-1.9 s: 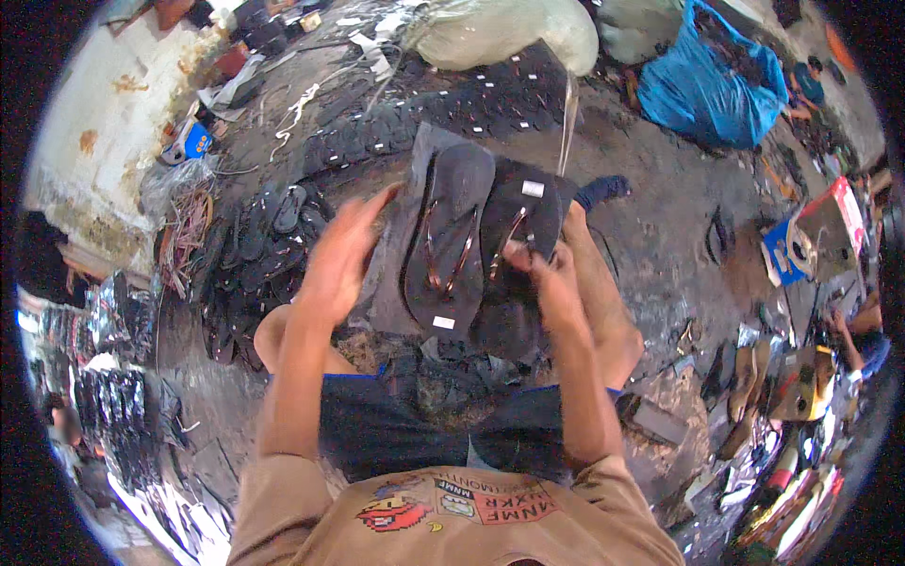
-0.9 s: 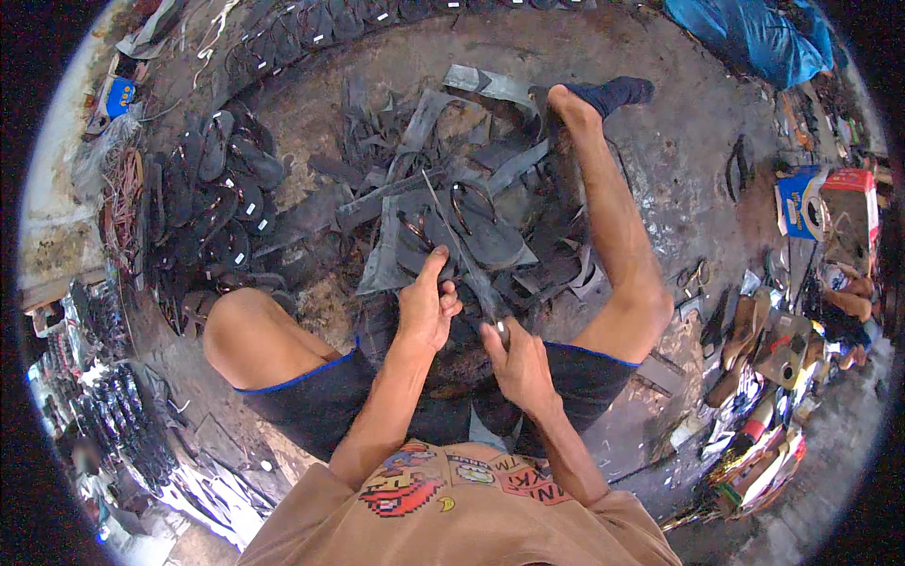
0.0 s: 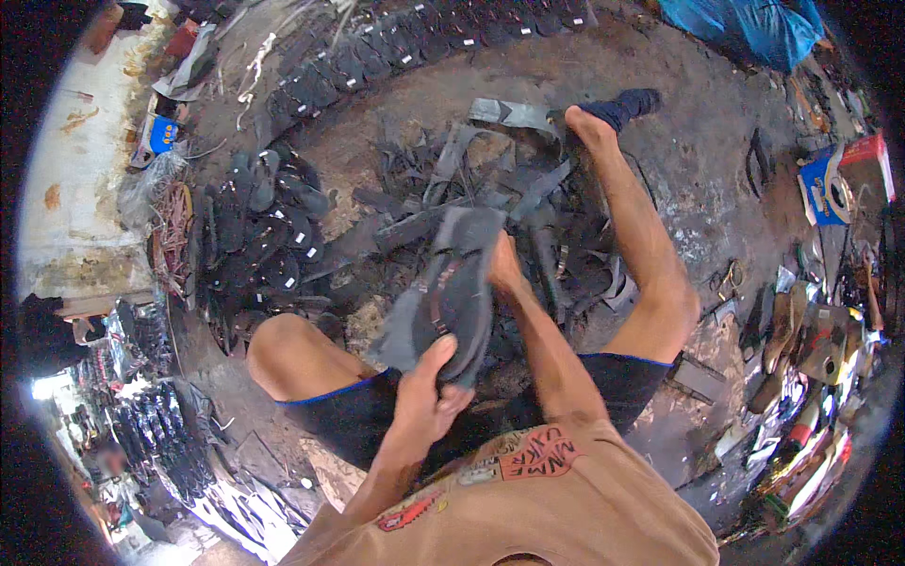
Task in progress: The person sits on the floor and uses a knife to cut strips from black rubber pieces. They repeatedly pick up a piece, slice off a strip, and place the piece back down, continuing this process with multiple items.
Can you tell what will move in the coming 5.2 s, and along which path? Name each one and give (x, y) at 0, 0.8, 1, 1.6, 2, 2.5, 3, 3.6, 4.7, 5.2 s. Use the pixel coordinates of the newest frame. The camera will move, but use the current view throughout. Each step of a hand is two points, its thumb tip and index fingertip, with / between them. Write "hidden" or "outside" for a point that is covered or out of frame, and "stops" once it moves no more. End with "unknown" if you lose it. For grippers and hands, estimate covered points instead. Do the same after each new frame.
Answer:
long knife: hidden (537, 186) (469, 361) (374, 354) (431, 286) (497, 334) (430, 302) (429, 333) (491, 210) (475, 406)
black flip-flop: (452, 300) (423, 427) (386, 466) (391, 453) (314, 399) (360, 290) (375, 319) (384, 325) (417, 418) (420, 459)
left hand: (440, 336)/(452, 359) (410, 386)/(408, 337) (360, 412)/(380, 378) (393, 415)/(396, 386) (320, 382)/(360, 331) (354, 279)/(372, 258) (426, 355)/(406, 307) (385, 330)/(388, 314) (384, 351)/(390, 330) (394, 409)/(396, 390)
right hand: (462, 236)/(471, 245) (498, 363)/(516, 314) (528, 444)/(529, 422) (463, 381)/(460, 352) (471, 338)/(443, 272) (521, 397)/(533, 380) (503, 384)/(517, 364) (499, 393)/(506, 383) (508, 376)/(500, 358) (539, 462)/(542, 448)

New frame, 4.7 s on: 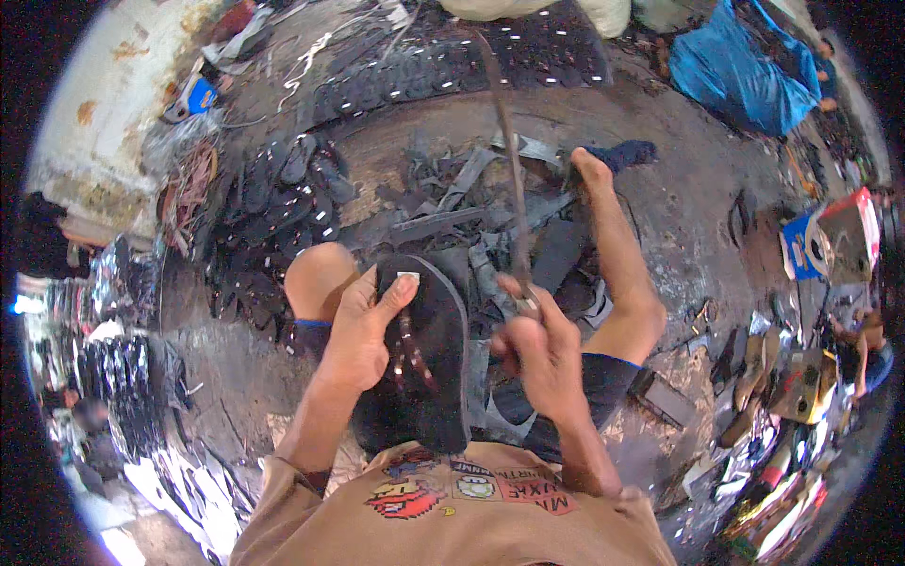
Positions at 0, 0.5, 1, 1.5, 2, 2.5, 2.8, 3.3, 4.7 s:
long knife: (515, 191) (463, 380) (455, 210) (494, 351) (471, 355) (421, 301) (388, 283) (714, 257) (423, 307)
black flip-flop: (420, 354) (415, 402) (396, 361) (387, 272) (379, 283) (394, 307) (388, 299) (208, 187) (234, 232)
black flip-flop: (556, 255) (556, 255) (556, 255) (556, 255) (556, 255) (556, 255) (556, 255) (556, 255) (398, 273)
left hand: (410, 280)/(414, 274) (404, 339)/(404, 331) (349, 282)/(352, 263) (416, 296)/(418, 280) (416, 335)/(411, 310) (435, 364)/(426, 331) (428, 361)/(424, 327) (451, 246)/(438, 222) (402, 305)/(404, 294)
right hand: (508, 323)/(500, 316) (516, 439)/(519, 432) (483, 244)/(467, 252) (532, 422)/(531, 413) (527, 408)/(544, 395) (489, 339)/(488, 335) (458, 320)/(462, 321) (665, 301)/(664, 301) (471, 364)/(485, 355)

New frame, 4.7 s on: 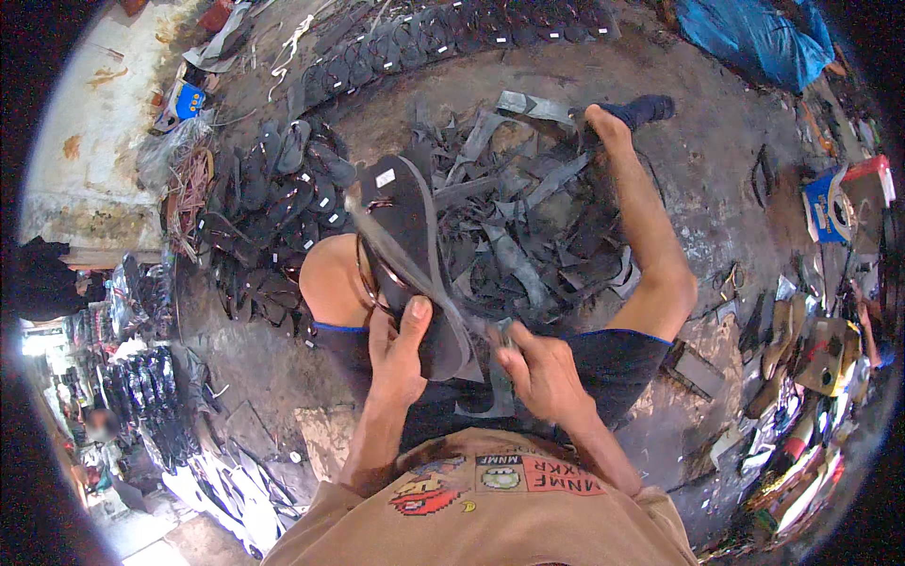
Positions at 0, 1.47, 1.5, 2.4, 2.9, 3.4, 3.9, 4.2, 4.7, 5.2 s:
long knife: (438, 294) (460, 343) (444, 322) (521, 294) (478, 269) (441, 320) (379, 247) (476, 134) (476, 377) (431, 312)
black flip-flop: (407, 262) (426, 395) (427, 386) (393, 245) (415, 283) (378, 298) (393, 301) (441, 279) (420, 393) (415, 382)
left hand: (413, 300)/(416, 284) (429, 348)/(428, 330) (433, 345)/(429, 326) (439, 256)/(439, 240) (484, 330)/(466, 291) (411, 333)/(412, 319) (423, 352)/(428, 339) (477, 365)/(452, 326) (378, 302)/(410, 299) (398, 320)/(406, 303)
right hand: (495, 353)/(509, 340) (522, 405)/(530, 391) (516, 389)/(523, 374) (566, 380)/(556, 369) (544, 348)/(555, 340) (492, 385)/(498, 364) (450, 295)/(459, 290) (460, 220)/(470, 234) (539, 439)/(539, 425) (495, 365)/(510, 348)

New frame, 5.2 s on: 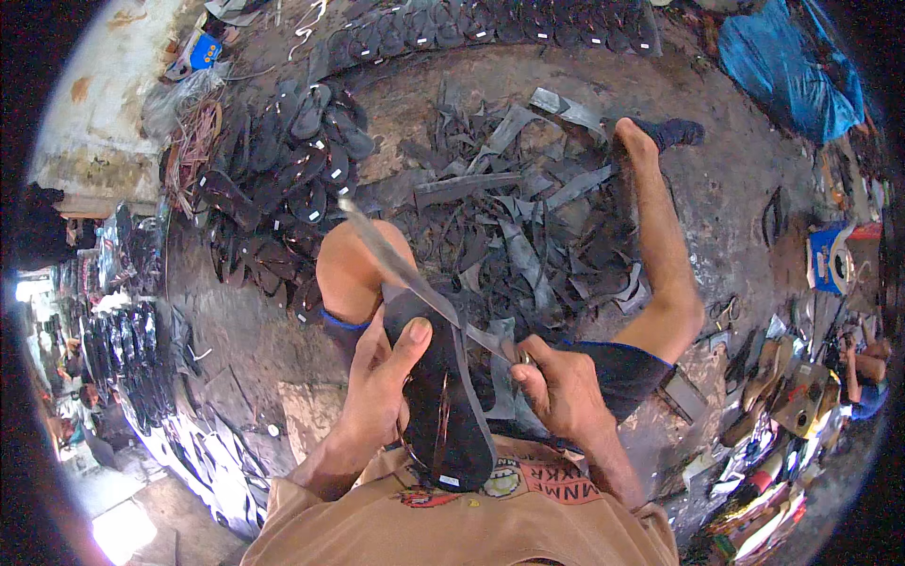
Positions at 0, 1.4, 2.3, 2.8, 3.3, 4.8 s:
long knife: (445, 308) (514, 318) (797, 207) (646, 113) (666, 65) (854, 113)
black flip-flop: (440, 389) (416, 271) (196, 168) hidden hidden hidden
long rubber sheet of flip-flops: (488, 24) (488, 24) (488, 24) (488, 24) (479, 29) (608, 65)
left hand: (422, 320)/(425, 298) (452, 305)/(454, 266) (227, 151)/(232, 152) (285, 106)/(292, 112) (304, 63)/(306, 70) (338, 8)/(326, 4)
right hand: (507, 370)/(519, 353) (571, 375)/(582, 358) (642, 107)/(659, 79) (639, 85)/(641, 93) (649, 44)/(647, 55) (843, 98)/(841, 106)

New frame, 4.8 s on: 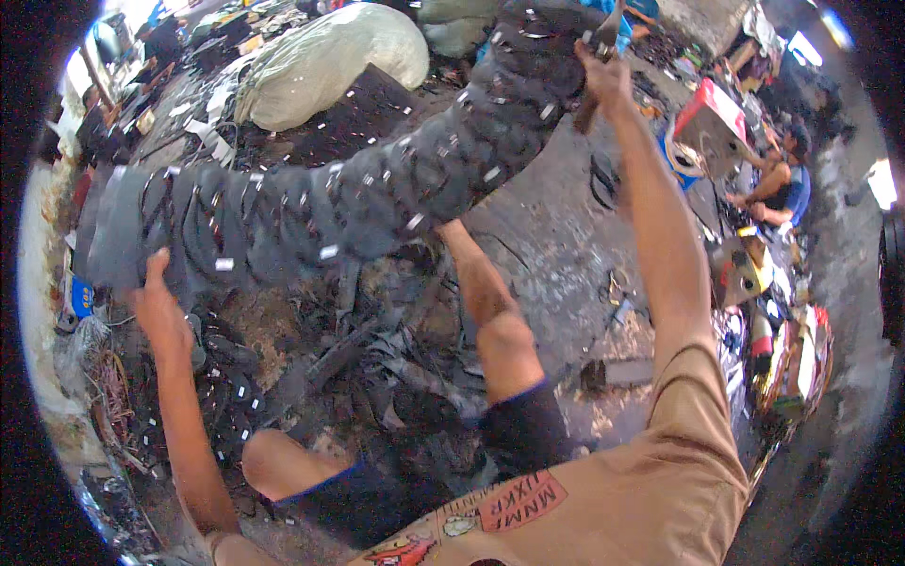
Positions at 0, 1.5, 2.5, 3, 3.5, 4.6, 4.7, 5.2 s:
long knife: (605, 50) (637, 412) (627, 395) (491, 391) (418, 388) (524, 328) (496, 351) (425, 379)
long rubber sheet of flip-flops: (382, 198) (534, 248) (501, 258) (488, 284) (478, 283) (510, 271) (499, 277) (492, 279)
black flip-flop: (156, 226) (427, 239) (404, 278) (402, 336) (403, 336) (392, 329) (376, 343) (377, 356)
grey rubber offcut: hidden hidden (363, 286) (349, 359) (353, 366) (256, 435) stops
left hand: (172, 258)/(162, 253) (436, 266)/(410, 222) (440, 291)/(413, 286) (389, 371)/(397, 383) (401, 378)/(404, 389) (401, 340)/(415, 359) (384, 349)/(400, 367) (386, 370)/(400, 387)
right hand: (589, 48)/(591, 56) (630, 433)/(628, 434) (623, 385)/(636, 370) (505, 416)/(501, 411) (433, 405)/(442, 406) (527, 397)/(520, 394) (505, 411)/(500, 411) (449, 411)/(469, 427)

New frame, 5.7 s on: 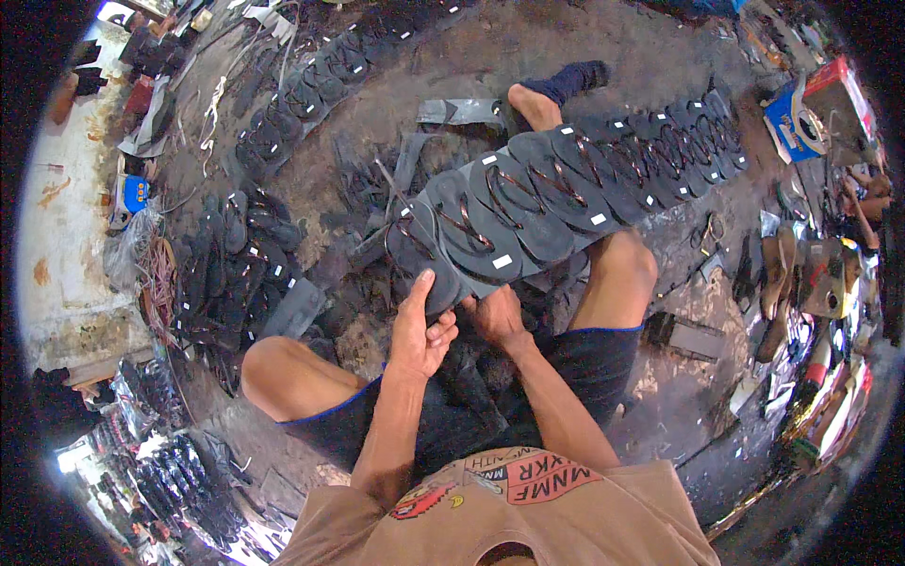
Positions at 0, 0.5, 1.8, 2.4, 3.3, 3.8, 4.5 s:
long knife: (431, 248) hidden (430, 379) (529, 173) (391, 333) (436, 393) (379, 205)
long rubber sheet of flip-flops: (573, 184) (572, 192) (592, 179) stops
black flip-flop: (419, 255) (412, 272) (400, 461) (256, 243) (376, 355) (366, 372) (369, 381)
left hand: (427, 275)/(438, 293) (412, 298)/(421, 314) (378, 413)/(388, 397) (278, 367)/(278, 336) (432, 408)/(416, 379) (381, 407)/(381, 389) (400, 421)/(379, 401)
right hand: (460, 294)/(477, 297) (438, 240)/(450, 256) (511, 424)/(511, 421) (537, 253)/(522, 246) (479, 377)/(483, 368) (501, 435)/(508, 431) (382, 225)/(390, 235)

